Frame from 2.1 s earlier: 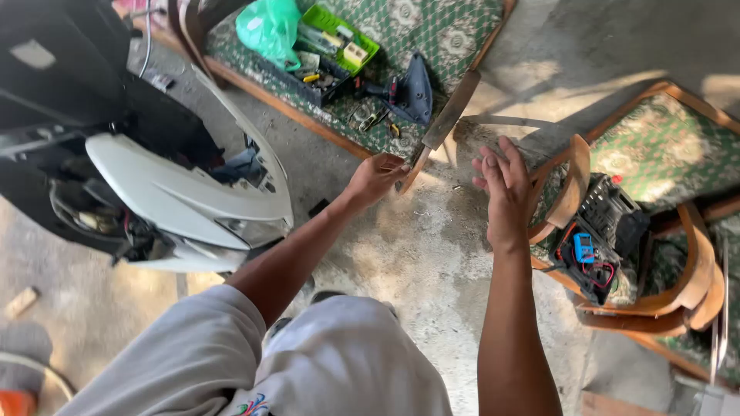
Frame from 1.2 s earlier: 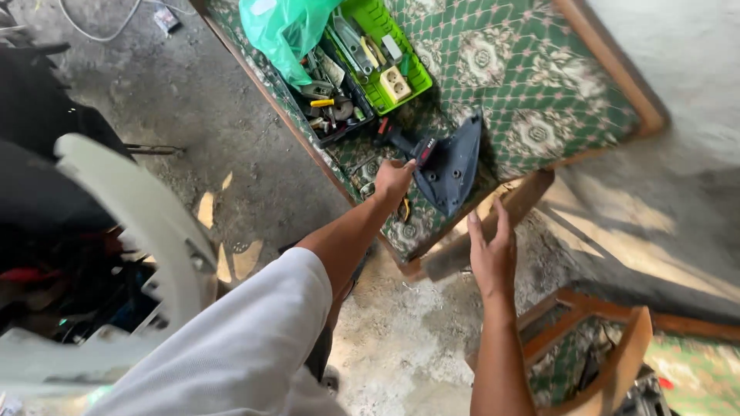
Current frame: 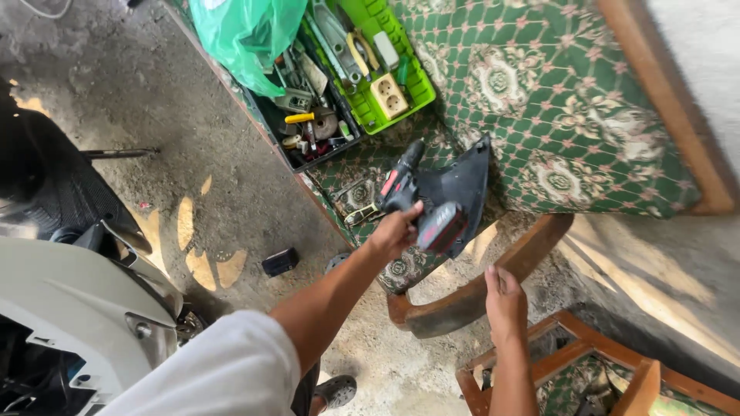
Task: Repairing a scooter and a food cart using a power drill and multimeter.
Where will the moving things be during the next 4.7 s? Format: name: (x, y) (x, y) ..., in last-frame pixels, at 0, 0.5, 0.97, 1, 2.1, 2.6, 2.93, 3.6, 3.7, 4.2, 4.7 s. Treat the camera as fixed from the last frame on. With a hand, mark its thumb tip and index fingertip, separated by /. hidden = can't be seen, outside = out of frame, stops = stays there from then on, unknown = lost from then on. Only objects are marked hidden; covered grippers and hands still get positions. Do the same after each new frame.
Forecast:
black and red cordless drill: (414, 206) (478, 278) (545, 342) (539, 344) (489, 339) outside outside outside outside outside outside
short silver screwdriver bit: hidden hidden (707, 311) (708, 315) (655, 299) outside outside outside hidden hidden hidden
left hand: (422, 203)/(414, 216) (480, 306)/(476, 283) (562, 318)/(569, 270) (564, 319)/(575, 275) (541, 329)/(576, 254) outside outside outside outside outside outside
right hand: (491, 267)/(492, 267) (531, 233)/(525, 222) (621, 287)/(612, 274) (622, 290)/(614, 277) (571, 286)/(574, 269) outside outside outside outside outside outside

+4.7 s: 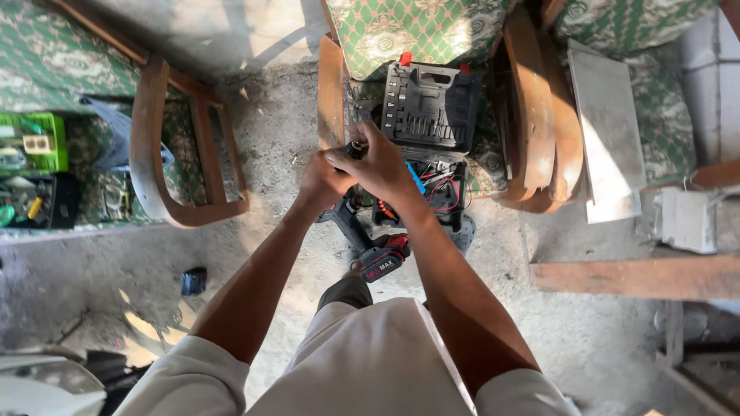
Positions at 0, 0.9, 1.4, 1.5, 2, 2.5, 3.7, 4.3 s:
black and red cordless drill: (353, 220) (411, 194) (416, 197) (414, 197) (399, 207) (392, 211) (398, 203) (402, 215)
short silver screwdriver bit: hidden (392, 138) hidden hidden hidden (390, 157) (394, 131) hidden
left hand: (362, 170)/(352, 163) (395, 161)/(387, 159) (414, 162)/(400, 155) (412, 162)/(400, 152) (396, 173)/(384, 174) (393, 177)/(382, 176) (393, 177)/(385, 175) (405, 186)/(395, 180)
right hand: (325, 152)/(351, 143) (388, 152)/(390, 142) (397, 158)/(398, 141) (398, 161)/(402, 146) (392, 149)/(391, 155) (392, 145)/(390, 151) (397, 128)/(395, 129) (454, 155)/(450, 152)

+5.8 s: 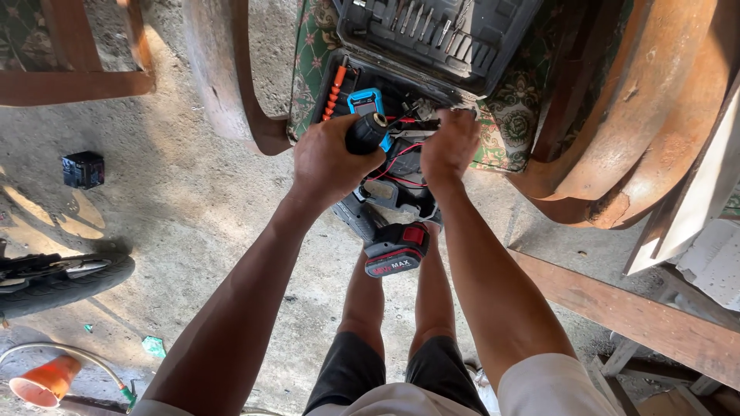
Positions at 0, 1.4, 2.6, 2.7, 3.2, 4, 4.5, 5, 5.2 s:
black and red cordless drill: (365, 208) (352, 206) (348, 216) (348, 218) (356, 226) (351, 220) (348, 224) stops
left hand: (379, 150)/(367, 142) (371, 155)/(362, 137) (371, 163)/(357, 152) (371, 165)/(359, 154) (376, 176)/(366, 160) (371, 169)/(358, 157) (368, 174)/(357, 163) stops
right hand: (443, 136)/(438, 115) (426, 104)/(434, 103) (471, 84)/(476, 68) (464, 79)/(465, 72) (424, 103)/(428, 94) (437, 121)/(436, 110) (430, 117)/(434, 109) (437, 108)/(437, 107) (437, 108)/(434, 106)

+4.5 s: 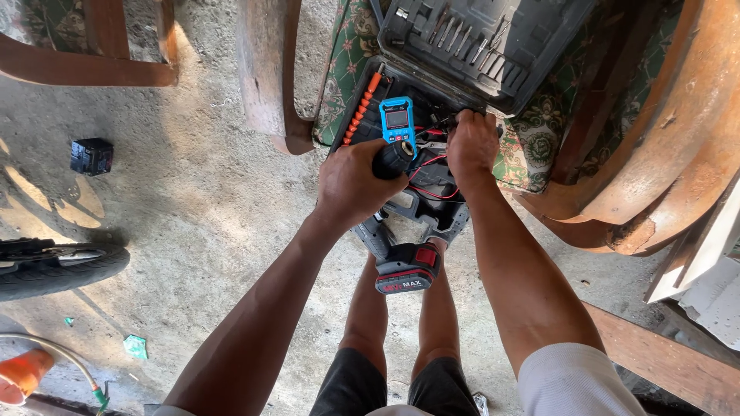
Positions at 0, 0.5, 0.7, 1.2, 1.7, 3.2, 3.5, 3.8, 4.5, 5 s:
black and red cordless drill: (377, 225) (376, 227) (378, 228) (379, 229) (378, 228) (379, 228) (380, 230) (380, 234) outside outside
left hand: (403, 177)/(391, 166) (401, 179)/(395, 161) (404, 180)/(395, 165) (407, 181)/(395, 168) (407, 180)/(396, 165) (406, 182)/(397, 165) (408, 184)/(397, 168) (407, 183)/(396, 167) (365, 361)/(327, 283) unknown
right hand: (454, 132)/(459, 124) (463, 123)/(463, 122) (464, 122)/(460, 121) (463, 134)/(461, 125) (463, 131)/(464, 122) (446, 130)/(454, 121) (448, 131)/(454, 122) (462, 115)/(465, 114) (339, 399)/(313, 374) unknown

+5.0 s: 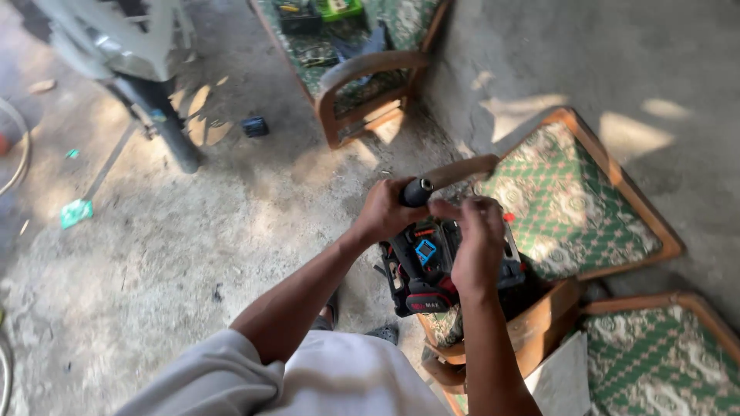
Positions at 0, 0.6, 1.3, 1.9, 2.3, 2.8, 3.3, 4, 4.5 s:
black and red cordless drill: (407, 247) (345, 257) (83, 302) outside outside outside outside outside outside
thin brass-colored drill bit: hidden (363, 175) (14, 215) outside outside outside outside outside outside
left hand: (429, 211)/(426, 187) (352, 211)/(344, 191) (53, 256)/(45, 248) outside outside outside outside outside outside
right hand: (460, 198)/(457, 197) (361, 183)/(358, 184) (17, 225)/(21, 229) outside outside outside outside outside outside

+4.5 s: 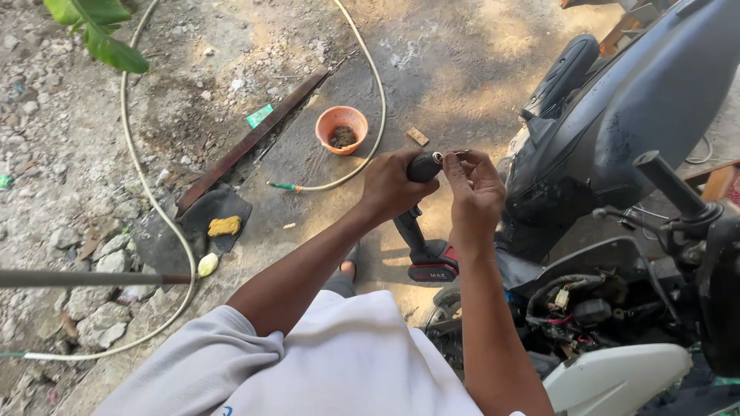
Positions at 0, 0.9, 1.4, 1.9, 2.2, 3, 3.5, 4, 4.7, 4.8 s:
black and red cordless drill: (412, 222) (448, 14) outside outside outside outside outside outside outside outside
thin brass-colored drill bit: (458, 153) outside outside outside outside outside outside outside outside outside
left hand: (436, 180)/(427, 168) outside outside outside outside outside outside outside stops
right hand: (451, 158)/(454, 156) outside outside outside outside outside outside outside outside outside

